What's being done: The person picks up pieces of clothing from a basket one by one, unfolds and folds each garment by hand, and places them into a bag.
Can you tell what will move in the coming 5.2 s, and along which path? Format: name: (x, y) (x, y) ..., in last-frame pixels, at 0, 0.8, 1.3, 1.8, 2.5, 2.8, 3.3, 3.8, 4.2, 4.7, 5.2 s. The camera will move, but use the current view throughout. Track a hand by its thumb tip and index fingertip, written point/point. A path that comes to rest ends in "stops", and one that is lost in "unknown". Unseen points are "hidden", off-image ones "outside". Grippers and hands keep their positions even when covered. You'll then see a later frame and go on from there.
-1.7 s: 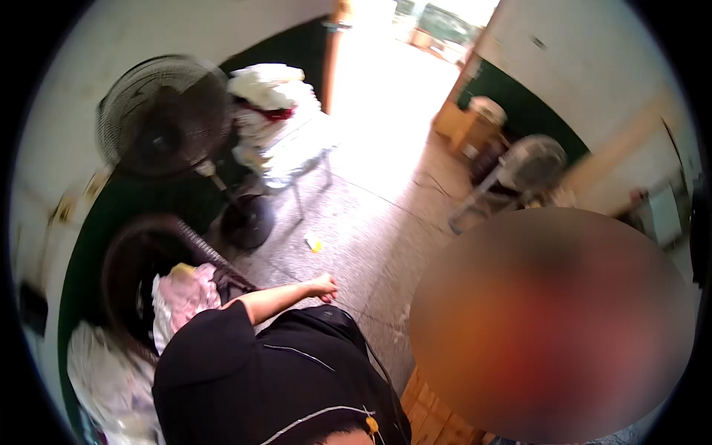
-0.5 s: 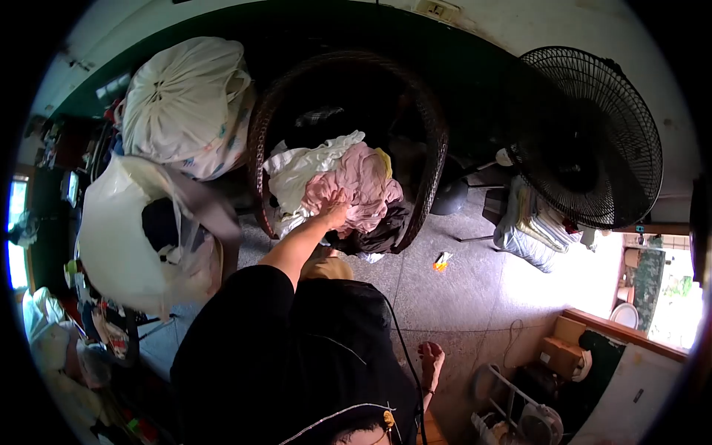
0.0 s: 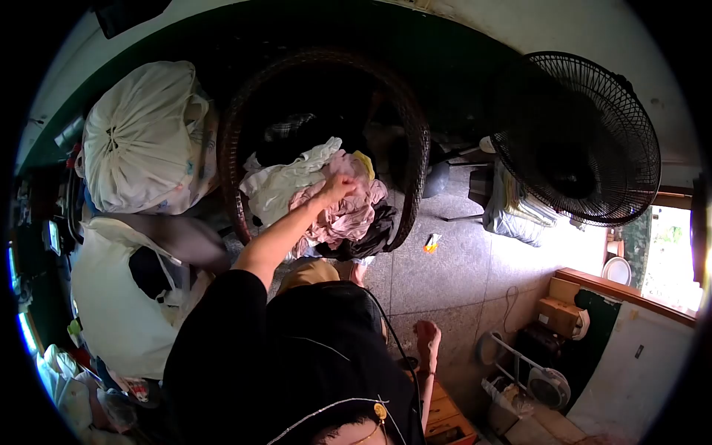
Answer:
pink garment: (343, 200) (316, 104) (365, 64) outside (486, 75) (347, 72) (284, 63) (233, 41) (263, 52) (319, 211) (324, 198)
right hand: (420, 323)/(417, 324) (398, 173)/(393, 162) (486, 85)/(477, 75) unknown

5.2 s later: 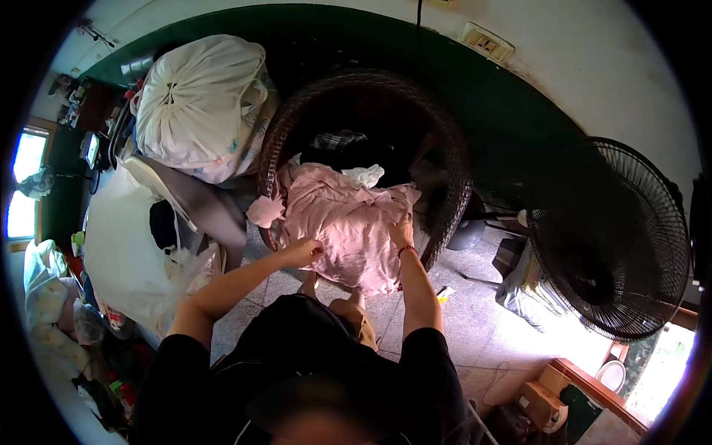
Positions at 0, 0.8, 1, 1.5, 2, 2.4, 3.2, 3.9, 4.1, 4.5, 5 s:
pink garment: (347, 222) (350, 244) (358, 257) (360, 299) (381, 355) (366, 367) (283, 226) (290, 298) (287, 312) (300, 298) (324, 232)
left hand: (322, 256)/(321, 253) (393, 216)/(390, 212) (399, 206)/(400, 205) (409, 416)/(405, 402) outside outside (196, 98)/(206, 101) (313, 179)/(314, 184) (343, 259)/(332, 249) (259, 231)/(273, 218) (213, 163)/(222, 136)
right hand: (388, 220)/(395, 215) (427, 238)/(429, 228) (429, 236)/(433, 228) (388, 270)/(389, 258) (391, 261)/(393, 245) (379, 257)/(380, 238) (405, 263)/(395, 246) (449, 282)/(489, 251) (321, 255)/(322, 236) (664, 174)/(625, 160) (631, 115)/(614, 110)

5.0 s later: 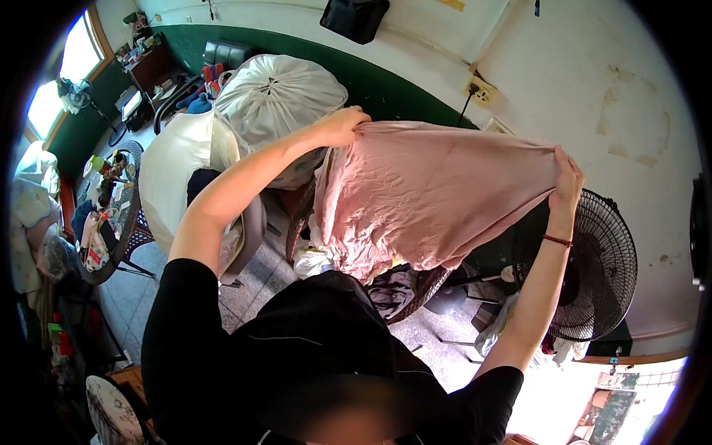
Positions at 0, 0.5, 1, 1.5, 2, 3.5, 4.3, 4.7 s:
pink garment: (417, 189) (433, 171) (376, 217) (393, 250) (398, 252) (493, 168) (576, 303) (527, 234)
left hand: (358, 133)/(367, 123) (344, 109)/(354, 98) (413, 161)/(431, 151) (438, 335)/(473, 338) (463, 334)/(533, 309) (418, 47)/(431, 42) (470, 292)/(481, 282) (433, 78)/(431, 83)
right hand: (557, 146)/(553, 148) (574, 144)/(570, 143) (403, 184)/(395, 185) (397, 236)/(394, 231) (397, 236)/(396, 229) (692, 232)/(685, 223) unknown

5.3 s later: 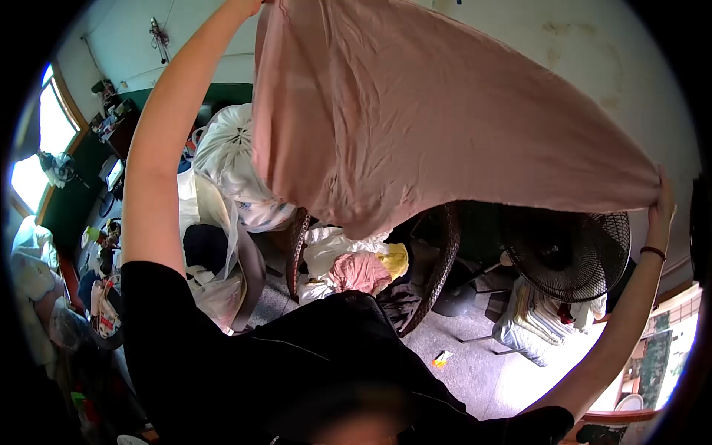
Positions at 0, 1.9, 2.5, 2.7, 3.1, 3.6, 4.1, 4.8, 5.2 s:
pink garment: (412, 117) (384, 154) (365, 184) (378, 197) (393, 217) (365, 279) (378, 278) (381, 245) (364, 248)
left hand: outside outside (292, 11)/(297, 19) (286, 29)/(289, 35) (252, 123)/(256, 126) (290, 224)/(286, 223) (397, 277)/(400, 275) (415, 262)/(414, 263) (392, 273)/(395, 269)
right hand: (660, 165)/(655, 165) (448, 251)/(422, 238) (456, 275)/(456, 265) (500, 269)/(501, 262) (509, 307)/(511, 302) (405, 358)/(408, 358) (408, 349)/(409, 346) (408, 289)/(408, 283) (394, 283)/(393, 279)

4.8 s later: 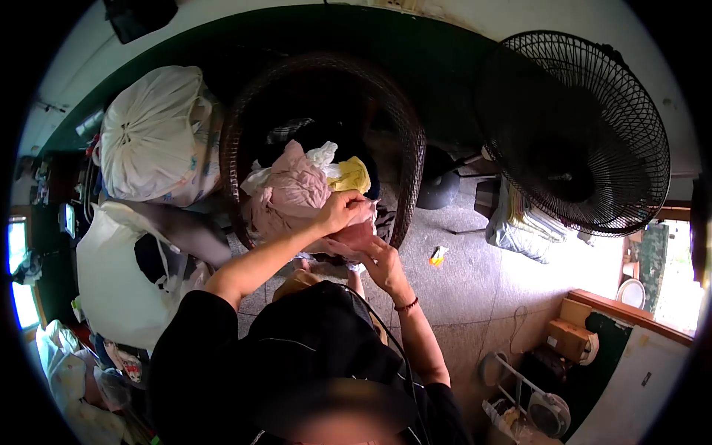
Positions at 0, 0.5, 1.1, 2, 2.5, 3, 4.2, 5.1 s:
pink garment: (311, 200) (289, 216) (278, 215) (259, 219) (278, 211) (265, 220) (170, 241) (307, 154)
left hand: (366, 205)/(365, 205) (338, 235)/(340, 227) (323, 243)/(325, 216) (183, 214)/(188, 205) (228, 155)/(230, 154) (274, 223)/(277, 205) (134, 178)/(127, 120) (213, 201)/(216, 176)
right hand: (363, 254)/(360, 245) (341, 253)/(339, 247) (327, 249)/(324, 240) (329, 224)/(331, 217) (331, 237)/(335, 233) (303, 207)/(286, 206) unknown

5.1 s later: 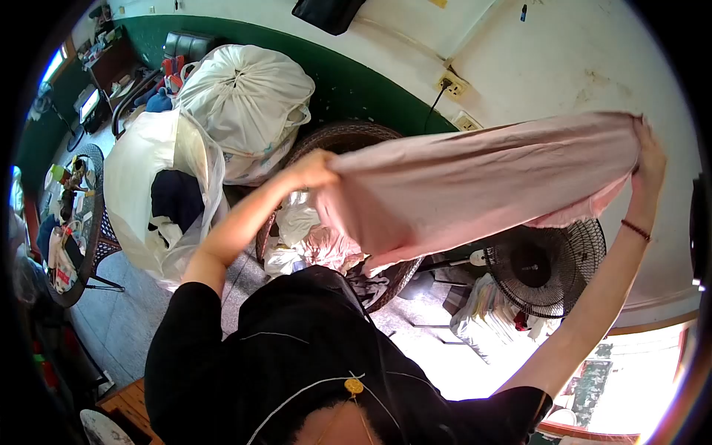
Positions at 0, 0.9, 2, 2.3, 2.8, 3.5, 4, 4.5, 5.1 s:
pink garment: (467, 184) (368, 218) (373, 236) (378, 239) (413, 237) (362, 248) (341, 241) (376, 260) (352, 267)
left hand: (337, 179)/(342, 167) (433, 195)/(439, 190) (339, 199)/(352, 206) (366, 203)/(363, 197) (350, 240)/(360, 215) (351, 248)/(364, 257) (348, 245)/(355, 223) (338, 274)/(357, 260) (345, 282)/(362, 275)
right hand: (636, 118)/(636, 114) (391, 225)/(389, 217) (392, 213)/(377, 202) (414, 212)/(399, 200) (438, 225)/(422, 212) (379, 199)/(365, 197) (390, 223)/(374, 224) (460, 254)/(450, 247) (433, 258)/(413, 247)

